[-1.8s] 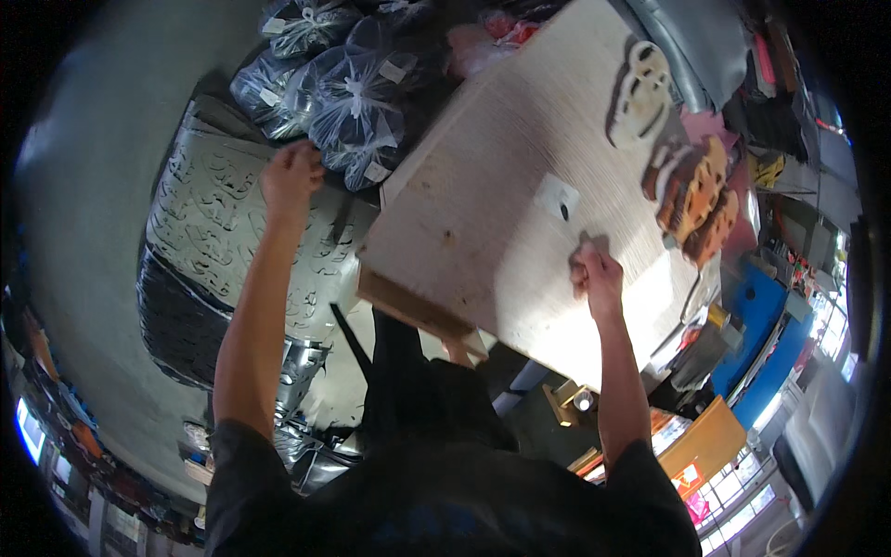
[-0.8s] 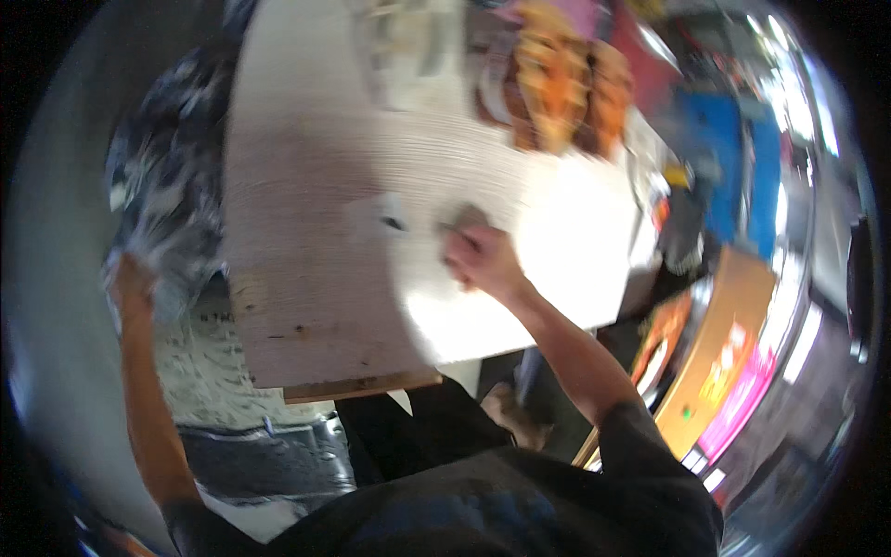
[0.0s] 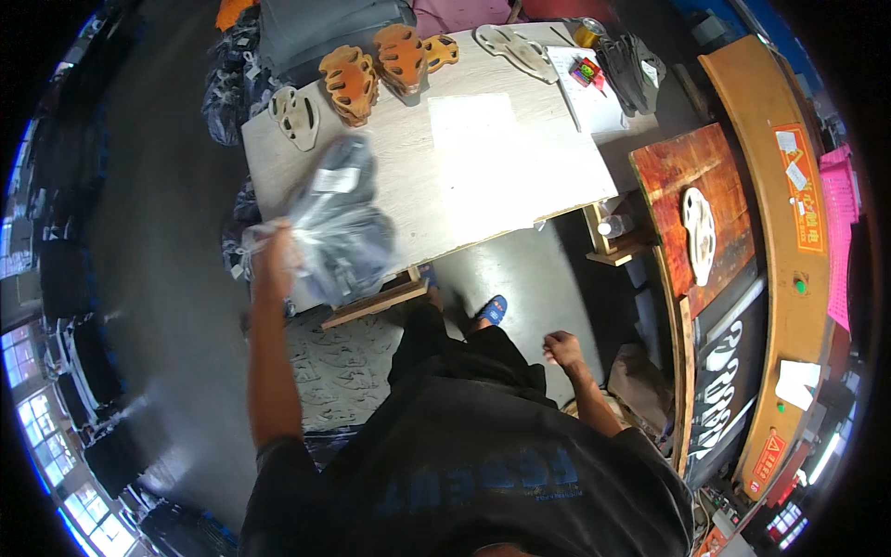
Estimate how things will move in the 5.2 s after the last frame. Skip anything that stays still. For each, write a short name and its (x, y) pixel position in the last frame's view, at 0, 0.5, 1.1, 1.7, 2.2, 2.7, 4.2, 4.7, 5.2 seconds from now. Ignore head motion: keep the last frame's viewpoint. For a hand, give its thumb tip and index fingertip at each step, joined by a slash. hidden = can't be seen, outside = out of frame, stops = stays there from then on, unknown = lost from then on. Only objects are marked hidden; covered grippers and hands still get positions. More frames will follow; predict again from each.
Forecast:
clear plastic bag of black pieces: (334, 230) (384, 221) stops
left hand: (281, 226)/(288, 230) (352, 200)/(344, 193) (381, 174)/(379, 166) (387, 178)/(385, 186) stops
right hand: (543, 337)/(541, 340) (472, 243)/(470, 241) (408, 178)/(405, 173) (393, 173)/(387, 171) (388, 175)/(386, 189) (393, 180)/(392, 190) (398, 182)/(399, 187) stops

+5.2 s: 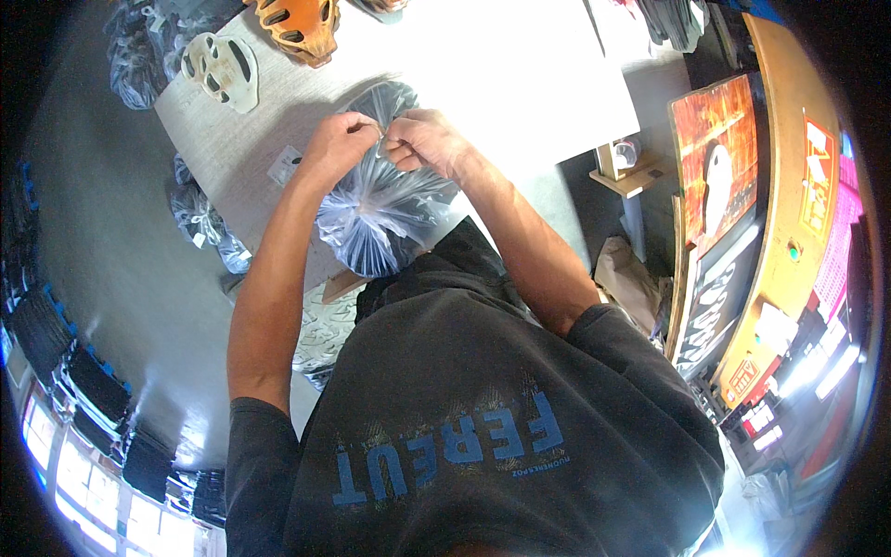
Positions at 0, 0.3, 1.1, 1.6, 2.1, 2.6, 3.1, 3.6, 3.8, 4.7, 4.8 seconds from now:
clear plastic bag of black pieces: (380, 189) (378, 189) (377, 192) (366, 183) (373, 185) (374, 184) (369, 177) (368, 176) (361, 177) stops
left hand: (373, 131)/(374, 134) (381, 124)/(375, 142) (394, 117)/(370, 139) (353, 102)/(346, 125) (362, 105)/(352, 134) (349, 101)/(341, 127) (328, 99)/(325, 122) (304, 102)/(299, 101) (294, 119)/(290, 108) (354, 129)/(318, 83) (358, 145)/(337, 97)
right hand: (389, 134)/(390, 137) (386, 134)/(386, 137) (396, 140)/(391, 144) (407, 166)/(404, 172) (361, 113)/(377, 138) (383, 129)/(383, 142) (425, 127)/(423, 136) (448, 98)/(439, 95) (360, 134)/(341, 120) (506, 228)/(500, 226) (503, 244)/(499, 239)

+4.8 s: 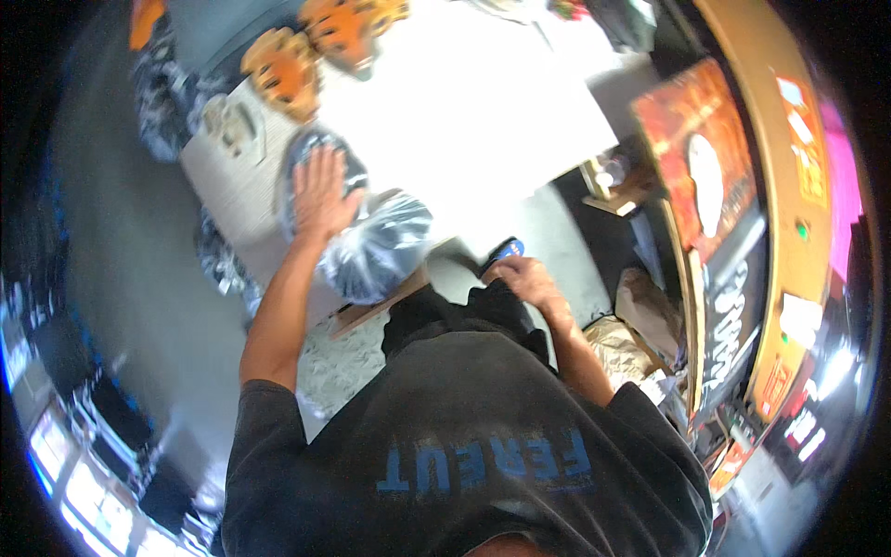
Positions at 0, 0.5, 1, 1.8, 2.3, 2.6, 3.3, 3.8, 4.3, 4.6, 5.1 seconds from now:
black sheet with cut-outs: (731, 320) (731, 320) (731, 320) (731, 320) (731, 320) (731, 320) (736, 310) (734, 300) (737, 314) (732, 319) (730, 309)
left hand: (353, 192)/(332, 150) (387, 190)/(380, 180) (504, 248)/(489, 260) (478, 233)/(471, 251) (571, 217)/(578, 211) (676, 249)/(674, 240) (687, 263)/(677, 269) (680, 268)/(671, 276) (687, 246)/(671, 255) (696, 241)/(679, 244) (701, 258)/(690, 262)
right hand: (494, 274)/(493, 271) (583, 296)/(577, 291) (590, 303)/(586, 298) (584, 278)/(576, 273) (594, 308)/(589, 302) (635, 330)/(634, 326) (743, 307)/(744, 302) (740, 283)/(743, 284) (731, 389)/(731, 385) (717, 443)/(717, 444) (707, 370)/(702, 372)

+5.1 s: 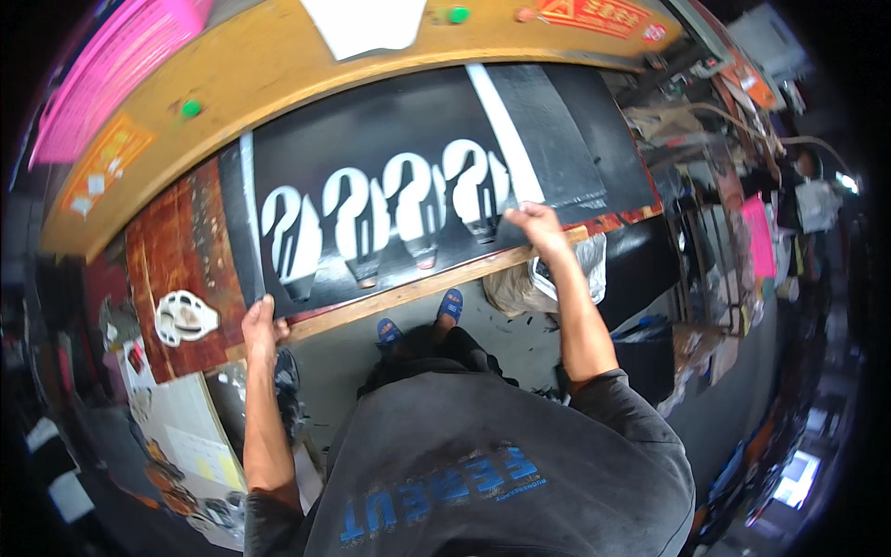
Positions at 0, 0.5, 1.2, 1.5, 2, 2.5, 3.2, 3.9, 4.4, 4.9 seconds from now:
black sheet with cut-outs: (379, 181) (381, 218) (376, 254) (397, 255) (528, 277) (649, 375) (405, 251) (380, 197) (381, 180) (422, 182)
left hand: (266, 293)/(274, 306) (268, 357)/(258, 346) (459, 375)/(418, 336) (480, 387)/(483, 366) (520, 444)/(527, 429) (509, 538)/(530, 528) (314, 401)/(322, 386) (277, 277)/(279, 284) (280, 233)/(273, 239) (334, 333)/(326, 325)
right hand: (505, 212)/(510, 220) (537, 261)/(539, 261) (461, 335)/(473, 350) (521, 184)/(508, 193) (735, 213)/(731, 210) unknown

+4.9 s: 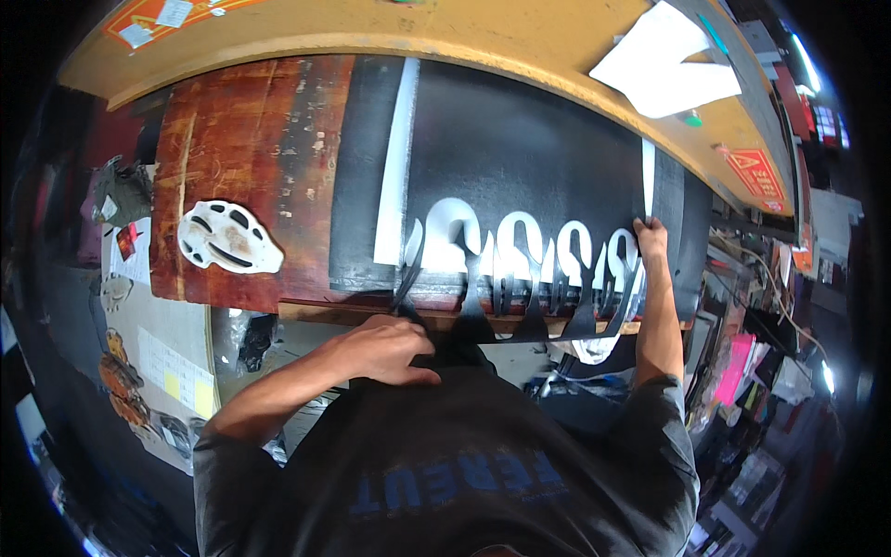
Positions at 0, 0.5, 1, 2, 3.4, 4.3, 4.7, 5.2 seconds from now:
black sheet with cut-outs: (526, 195) (537, 178) (524, 177) (517, 188) (530, 186) (530, 198) (508, 195) (508, 195)
white cutting die: (228, 238) (228, 238) (228, 238) (611, 356) (500, 172) (465, 131) (463, 205) (463, 205)
red-brown wooden sliding press board: (251, 181) (251, 181) (251, 181) (251, 181) (251, 181) (251, 181) (251, 158) (239, 133)
left hand: (443, 358)/(429, 338) (409, 272)/(399, 239) (266, 294)/(261, 284) (546, 288)/(565, 276) (448, 268)/(453, 234) (411, 256)/(419, 243) (381, 196)/(372, 202) (380, 123)/(368, 133)
right hand: (635, 219)/(637, 222) (634, 242)/(646, 228) (239, 259)/(232, 212) (608, 395)/(615, 337) (485, 187)/(501, 148) (445, 179)/(462, 142) (518, 167)/(526, 153) (630, 157)/(637, 151)

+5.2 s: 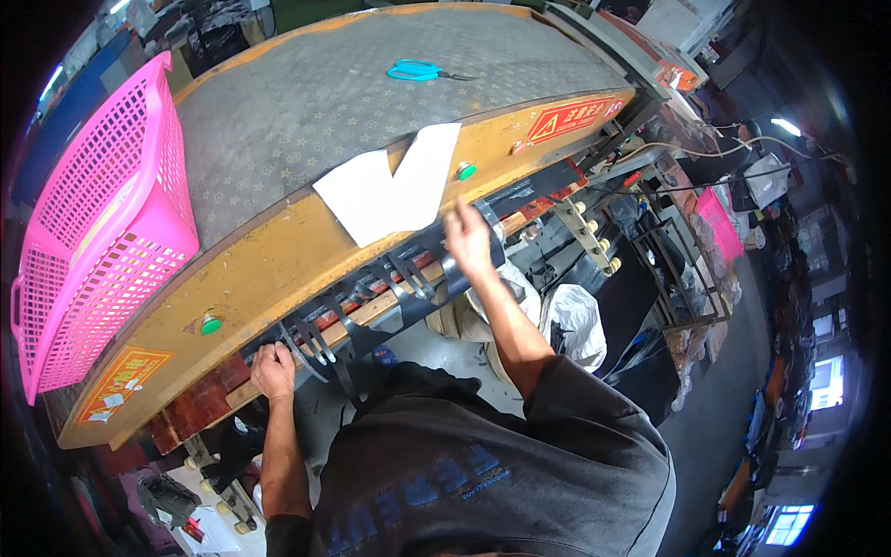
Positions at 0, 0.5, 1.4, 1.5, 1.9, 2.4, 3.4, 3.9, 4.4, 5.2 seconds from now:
red-brown wooden sliding press board: (202, 404) (204, 399) (239, 440) stops
left hand: (278, 343)/(277, 354) (277, 349)/(277, 359) (354, 450)/(353, 458) (360, 455)/(359, 463) (367, 463)/(365, 469) (367, 466)/(365, 472) unknown
right hand: (448, 214)/(453, 200) (386, 293)/(398, 286) (456, 394)/(468, 388) (460, 400)/(472, 393) (466, 409)/(476, 402) stops

